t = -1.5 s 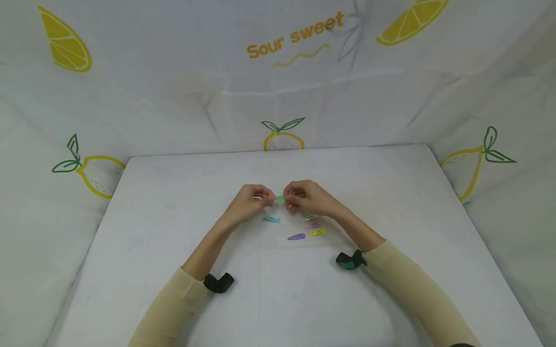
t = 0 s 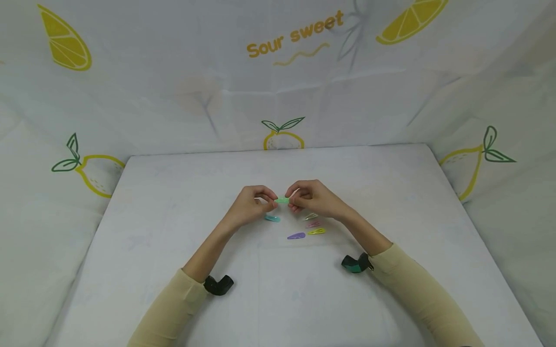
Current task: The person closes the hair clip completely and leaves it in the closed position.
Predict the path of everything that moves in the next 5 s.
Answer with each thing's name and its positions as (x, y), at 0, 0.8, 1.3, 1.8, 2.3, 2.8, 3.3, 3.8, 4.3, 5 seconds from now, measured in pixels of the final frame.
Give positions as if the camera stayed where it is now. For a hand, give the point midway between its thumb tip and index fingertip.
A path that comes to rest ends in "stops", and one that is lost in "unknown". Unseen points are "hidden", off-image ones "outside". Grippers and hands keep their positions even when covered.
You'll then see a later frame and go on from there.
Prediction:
light green snap hair clip: (282, 200) (286, 203) (289, 208) (290, 213) (291, 215) (291, 218) stops
left hand: (283, 204) (285, 208) (288, 213) (289, 218) (289, 221) (289, 223) (289, 224) (289, 224) (290, 224) (280, 216)
right hand: (296, 201) (299, 206) (303, 210) (304, 216) (304, 218) (304, 221) (304, 221) (304, 221) (304, 220) (294, 218)

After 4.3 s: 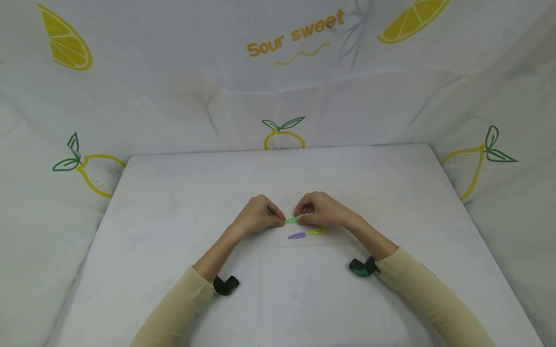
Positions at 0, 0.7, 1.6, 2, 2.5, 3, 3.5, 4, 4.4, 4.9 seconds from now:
left hand: (291, 224) (281, 215) (268, 213) (269, 215) (270, 218) (270, 217) (272, 219) (276, 218) stops
right hand: (304, 220) (295, 218) (281, 219) (280, 219) (281, 219) (282, 218) (282, 217) (285, 212) stops

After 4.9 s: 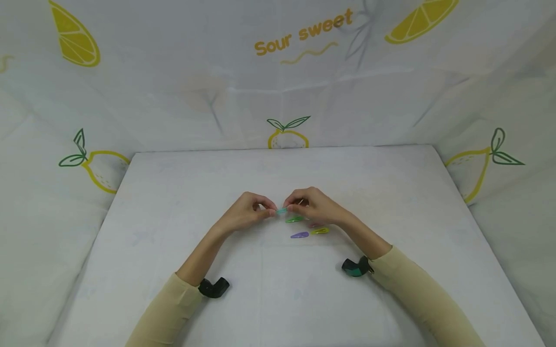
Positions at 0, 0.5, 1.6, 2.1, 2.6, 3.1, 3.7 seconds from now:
light blue snap hair clip: (282, 210) (280, 209) (288, 213) (293, 221) (295, 224) stops
left hand: (281, 214) (281, 214) (288, 218) (290, 226) stops
right hand: (293, 210) (294, 210) (302, 215) (308, 223) (310, 228) stops

